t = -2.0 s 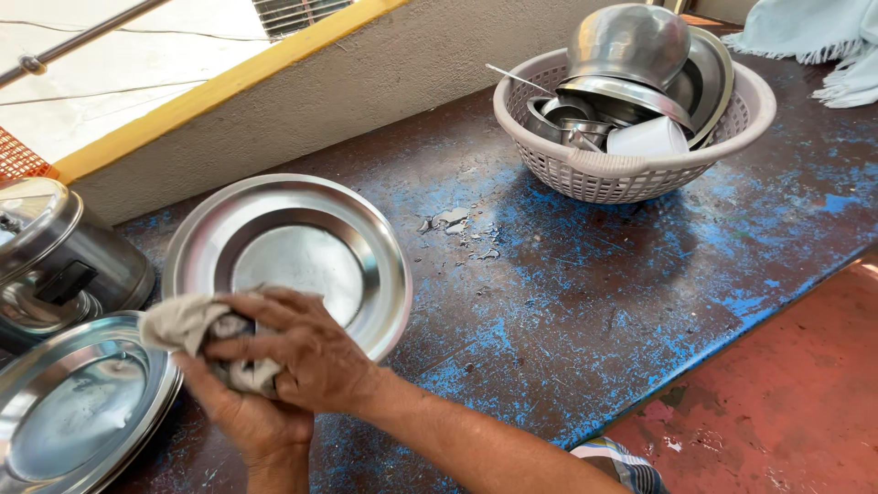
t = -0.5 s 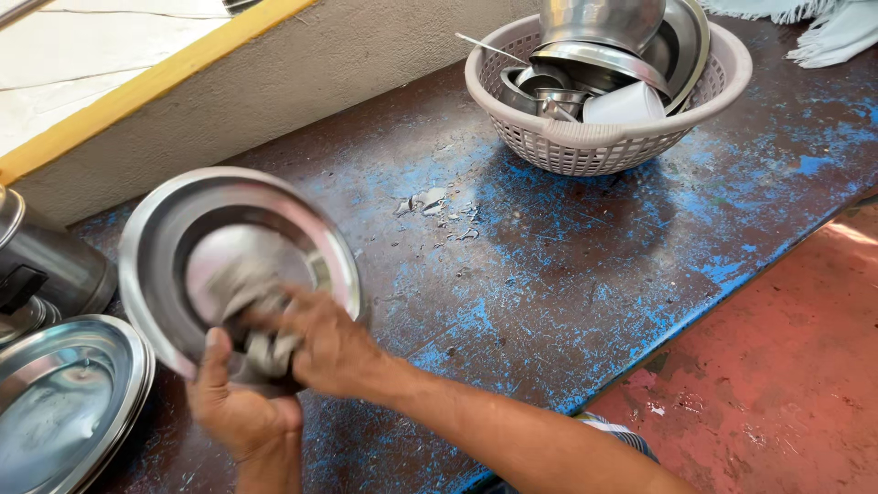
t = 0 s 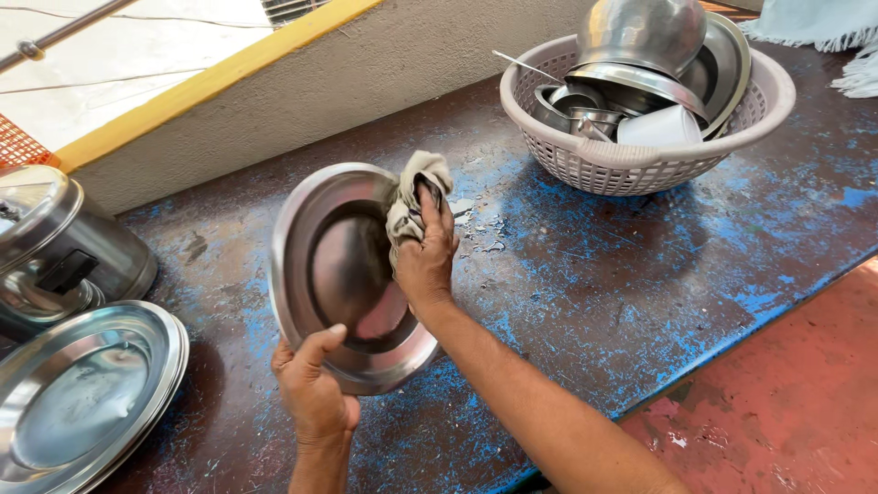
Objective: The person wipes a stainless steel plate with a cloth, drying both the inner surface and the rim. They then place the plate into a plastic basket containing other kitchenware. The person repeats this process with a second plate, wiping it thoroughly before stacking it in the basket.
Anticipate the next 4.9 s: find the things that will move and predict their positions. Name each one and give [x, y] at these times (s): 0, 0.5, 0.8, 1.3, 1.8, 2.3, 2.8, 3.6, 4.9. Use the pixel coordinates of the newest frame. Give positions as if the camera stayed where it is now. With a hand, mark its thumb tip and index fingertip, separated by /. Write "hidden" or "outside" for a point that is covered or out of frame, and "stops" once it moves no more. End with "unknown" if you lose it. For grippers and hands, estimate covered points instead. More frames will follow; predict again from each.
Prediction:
beige cloth: [416, 199] [413, 175] [322, 191] [258, 313] [311, 272] [358, 180] [300, 202] [228, 257] [358, 181]
stainless steel plate: [357, 279] [365, 270] [363, 264] [278, 260] [307, 270] [328, 271] [318, 257] [331, 263] [335, 278]
left hand: [335, 333]/[319, 308] [334, 344]/[316, 313] [329, 343]/[319, 321] [227, 325]/[228, 293] [237, 323]/[251, 291] [294, 329]/[282, 306] [272, 310]/[268, 288] [240, 320]/[263, 292] [259, 301]/[283, 295]
right hand: [406, 235]/[410, 182] [424, 213]/[412, 168] [373, 233]/[330, 194] [317, 324]/[267, 302] [355, 295]/[311, 270] [369, 212]/[352, 172] [325, 246]/[278, 200] [254, 286]/[208, 276] [368, 208]/[358, 182]

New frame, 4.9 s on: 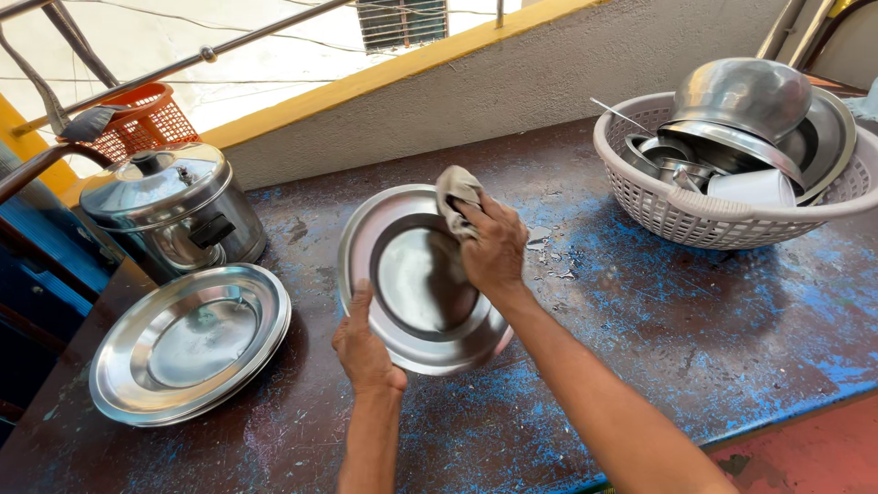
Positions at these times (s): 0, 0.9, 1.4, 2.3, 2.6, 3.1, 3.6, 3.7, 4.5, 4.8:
beige cloth: [458, 199] [415, 233] [352, 336] [513, 289] [529, 267] [556, 232] [431, 326] [416, 329] [283, 355] [292, 358]
stainless steel plate: [425, 279] [409, 279] [378, 276] [417, 263] [454, 257] [497, 269] [317, 238] [290, 248] [156, 352] [163, 342]
left hand: [365, 286]/[377, 286] [354, 296]/[356, 287] [294, 298]/[320, 296] [342, 293]/[345, 295] [383, 298]/[386, 301] [445, 320]/[455, 314] [260, 318]/[228, 309] [239, 322]/[201, 322] [201, 367]/[159, 398] [206, 369]/[171, 406]
right hand: [462, 223]/[457, 200] [441, 255]/[410, 235] [394, 361]/[345, 343] [525, 240]/[492, 239] [523, 238]/[489, 235] [535, 231]/[520, 227] [435, 288]/[424, 291] [418, 300]/[408, 301] [264, 334]/[264, 333] [273, 334]/[275, 336]

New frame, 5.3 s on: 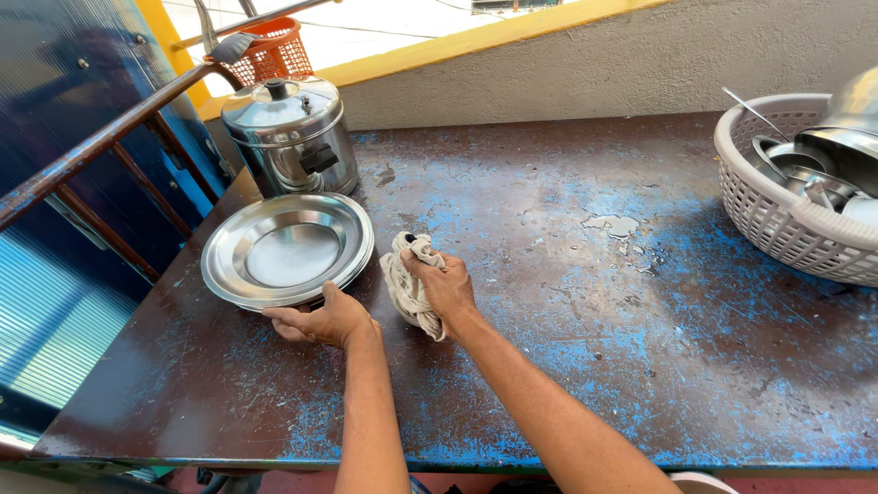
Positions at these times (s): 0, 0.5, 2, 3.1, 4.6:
beige cloth: [410, 281] [407, 281] outside outside outside
left hand: [328, 285]/[260, 311] [353, 286]/[292, 309] outside outside outside
right hand: [404, 255]/[401, 260] [398, 258]/[395, 258] outside outside outside

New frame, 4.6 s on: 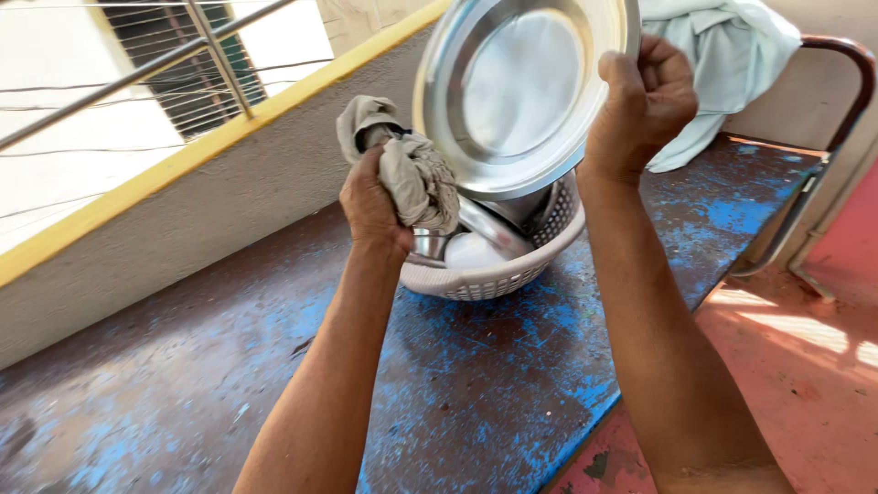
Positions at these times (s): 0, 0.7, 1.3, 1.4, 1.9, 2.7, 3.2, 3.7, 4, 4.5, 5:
beige cloth: [401, 165] [171, 417] [245, 375] [235, 365] [340, 347] [335, 368] [341, 363] [344, 338] [328, 338] [280, 373] [179, 435]
stainless steel plate: [525, 82] [265, 348] [332, 334] [322, 339] [312, 345] [335, 334] [335, 334] [296, 310] [186, 323] [175, 421] [131, 469]
left hand: [375, 144]/[386, 139] [135, 413]/[142, 388] [219, 362]/[230, 345] [210, 351]/[220, 336] [277, 373]/[254, 359] [283, 383]/[255, 405] [281, 376]/[267, 386] [261, 338]/[261, 336] [149, 408]/[147, 392] outside outside
right hand: [616, 59]/[626, 42] [331, 308]/[340, 291] [385, 310]/[405, 298] [351, 315]/[375, 291] [339, 319]/[353, 305] [325, 348]/[351, 331] [333, 341]/[354, 326] [342, 322]/[359, 301] [349, 308]/[344, 296] [295, 351]/[274, 332] [178, 394]/[187, 381]

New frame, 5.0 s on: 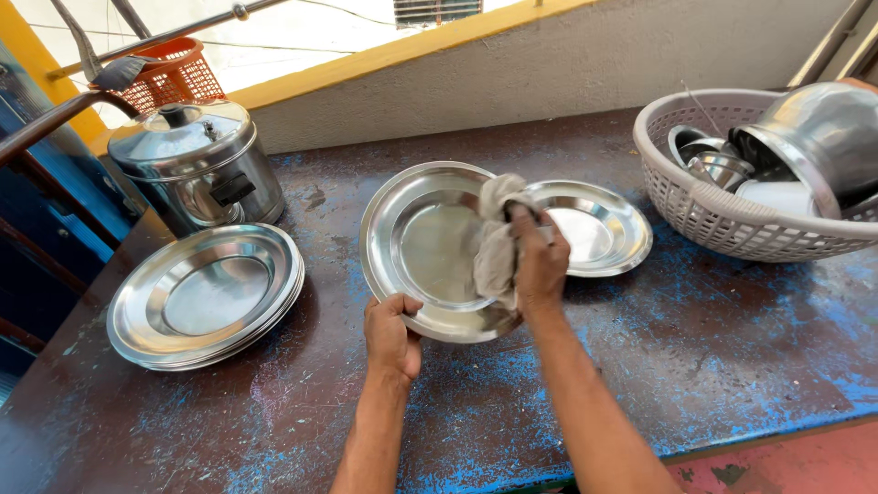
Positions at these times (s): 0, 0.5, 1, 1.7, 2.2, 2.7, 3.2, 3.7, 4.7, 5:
beige cloth: [499, 240] [438, 265] [463, 278] [428, 227] [369, 223] [327, 235] [343, 270] [365, 225] [375, 219] [314, 277]
stainless steel plate: [446, 251] [420, 258] [418, 252] [441, 250] [429, 248] [426, 237] [437, 247] [425, 238] [419, 253] [399, 226]
left hand: [416, 304]/[402, 285] [397, 316]/[381, 269] [400, 305]/[388, 268] [404, 306]/[399, 272] [381, 304]/[376, 270] [376, 300]/[369, 264] [393, 295]/[388, 268] [390, 308]/[372, 271] [383, 302]/[375, 275] [379, 305]/[356, 268]
right hand: [520, 209]/[514, 206] [439, 283]/[439, 248] [465, 286]/[468, 261] [424, 214]/[437, 185] [379, 222]/[368, 194] [346, 231]/[333, 209] [374, 275]/[349, 257] [376, 208]/[369, 195] [382, 192]/[369, 181] [322, 279]/[293, 275]

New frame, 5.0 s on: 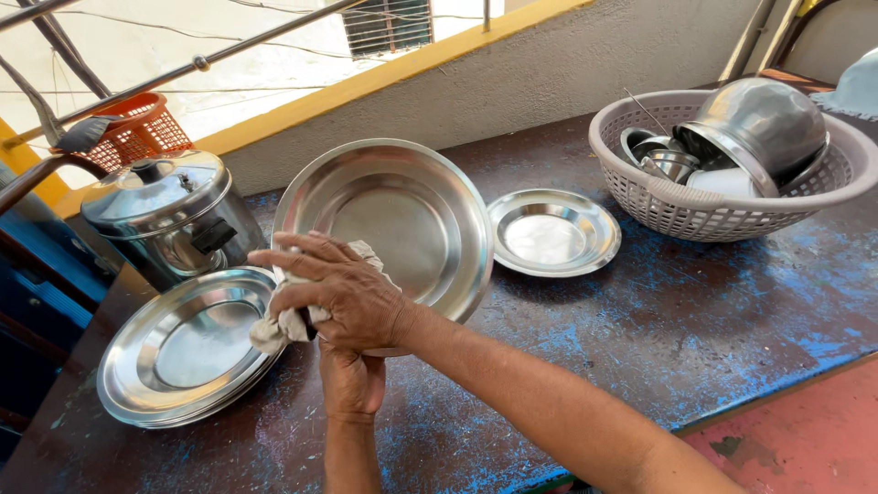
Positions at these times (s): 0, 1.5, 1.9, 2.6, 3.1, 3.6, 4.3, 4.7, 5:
beige cloth: [305, 305] [354, 232] [334, 277] [361, 268] [357, 199] [333, 243] [400, 210] [362, 225] [339, 233]
stainless steel plate: [383, 244] [410, 261] [395, 258] [404, 281] [416, 269] [411, 263] [423, 280] [419, 273] [401, 258]
left hand: [372, 325]/[345, 291] [409, 333]/[389, 298] [400, 328]/[376, 301] [364, 322]/[345, 283] [386, 329]/[358, 280] [380, 325]/[355, 282] [401, 342]/[379, 288] [390, 343]/[363, 296] [380, 318]/[356, 284]
right hand: [312, 306]/[283, 306] [362, 215]/[342, 194] [348, 251]/[317, 229] [356, 236]/[334, 209] [348, 202]/[329, 188] [337, 238]/[313, 225] [416, 194]/[402, 171] [362, 217]/[352, 202] [340, 227]/[327, 203]

